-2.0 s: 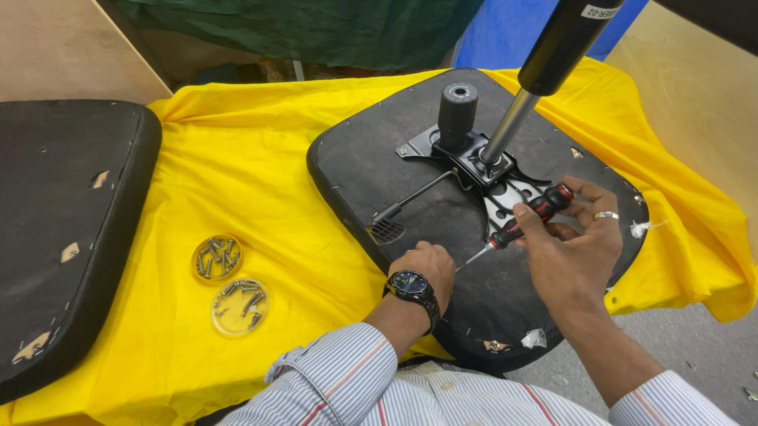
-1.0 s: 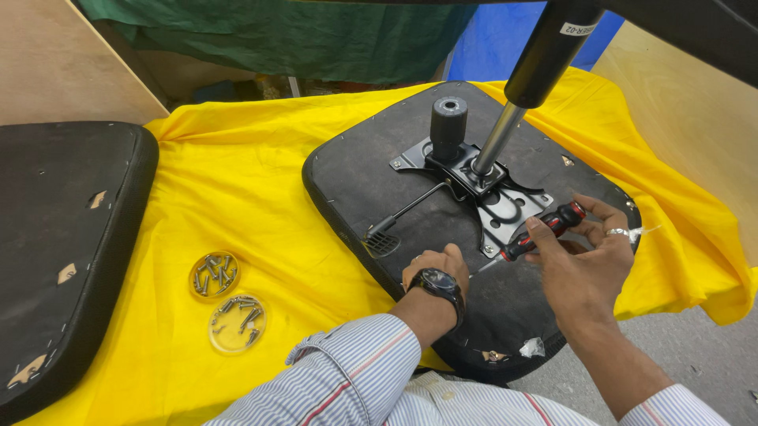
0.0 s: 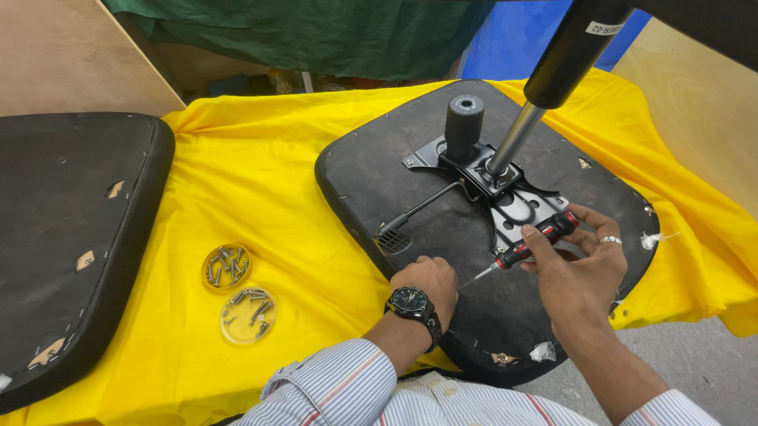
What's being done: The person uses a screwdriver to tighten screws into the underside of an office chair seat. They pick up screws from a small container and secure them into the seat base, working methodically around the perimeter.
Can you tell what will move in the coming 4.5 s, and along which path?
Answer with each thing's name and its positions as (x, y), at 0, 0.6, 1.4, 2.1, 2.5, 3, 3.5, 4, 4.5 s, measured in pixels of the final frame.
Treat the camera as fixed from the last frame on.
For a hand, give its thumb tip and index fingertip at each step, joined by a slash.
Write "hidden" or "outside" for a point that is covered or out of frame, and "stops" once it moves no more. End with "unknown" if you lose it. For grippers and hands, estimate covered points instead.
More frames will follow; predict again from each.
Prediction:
red and black screwdriver: (522, 248) (523, 247) (471, 235) (464, 235) (456, 233) (453, 230) (475, 227) (480, 228) (470, 232)
right hand: (528, 230)/(568, 210) (531, 228)/(571, 207) (462, 232)/(488, 191) (452, 242)/(472, 194) (458, 242)/(458, 193) (447, 239)/(458, 193) (469, 236)/(489, 191) (471, 237)/(495, 193) (462, 248)/(484, 203)

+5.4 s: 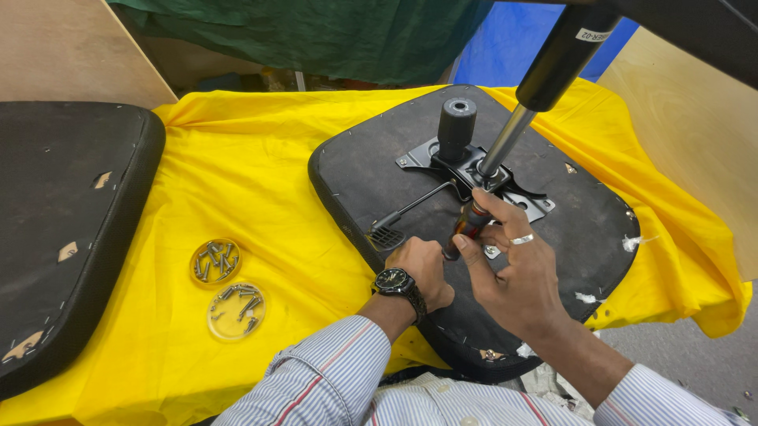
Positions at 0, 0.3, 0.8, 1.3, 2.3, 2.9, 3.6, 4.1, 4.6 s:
red and black screwdriver: (468, 227) (470, 229) (471, 230) (470, 231) (474, 229) (472, 230) (471, 230) (475, 233) (479, 238)
right hand: (459, 242)/(479, 195) (459, 241)/(484, 196) (459, 243)/(489, 199) (455, 242)/(484, 199) (461, 247)/(488, 200) (453, 246)/(485, 201) (458, 243)/(485, 200) (457, 240)/(488, 203) (465, 242)/(497, 206)

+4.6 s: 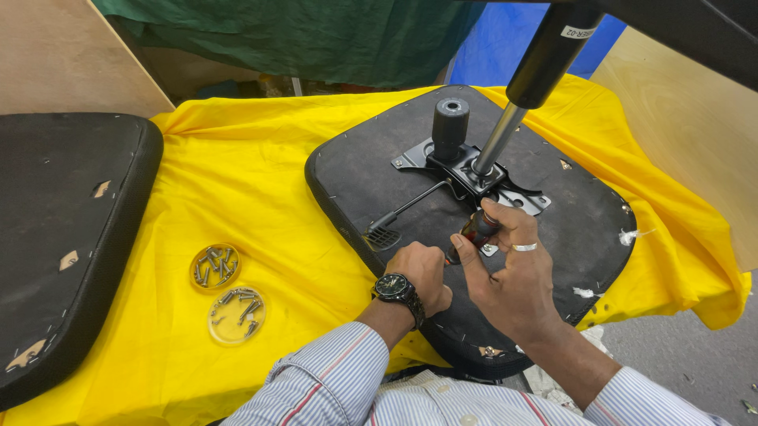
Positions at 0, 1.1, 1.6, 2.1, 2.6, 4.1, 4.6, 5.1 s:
red and black screwdriver: (471, 237) (468, 240) (473, 235) (470, 230) (476, 229) (464, 230) (515, 209) (507, 261)
left hand: (437, 290)/(428, 282) (435, 295)/(420, 272) (434, 295)/(426, 275) (434, 294)/(436, 254) (436, 296)/(435, 255) (432, 291)/(431, 248) (416, 291)/(409, 270) (401, 294)/(402, 287)
right hand: (458, 241)/(488, 205) (455, 241)/(475, 202) (461, 238)/(482, 196) (458, 235)/(479, 193) (465, 232)/(487, 191) (451, 246)/(475, 196) (518, 197)/(569, 162) (526, 243)/(560, 240)

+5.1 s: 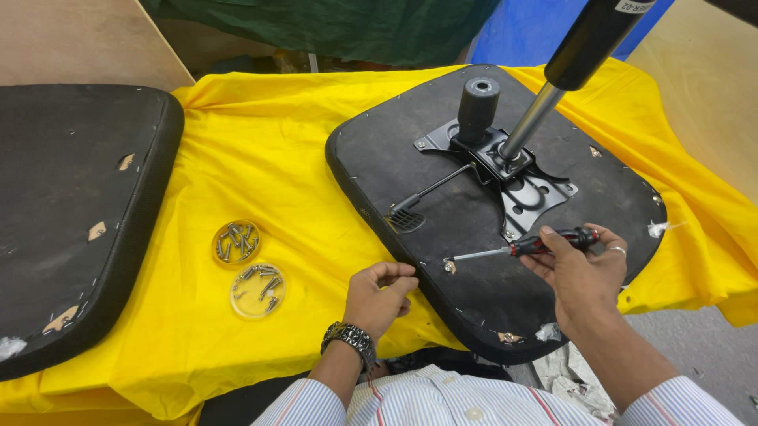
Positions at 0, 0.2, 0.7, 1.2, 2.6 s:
red and black screwdriver: (526, 247) (490, 260) (419, 278) (193, 268) (190, 227)
left hand: (415, 277)/(415, 270) (441, 278)/(431, 253) (410, 272)/(423, 275) (210, 283)/(191, 271) (221, 256)/(224, 247)
right hand: (546, 230)/(581, 229) (520, 245)/(535, 251) (439, 289)/(445, 292) (412, 297)/(419, 301) (430, 286)/(431, 292)

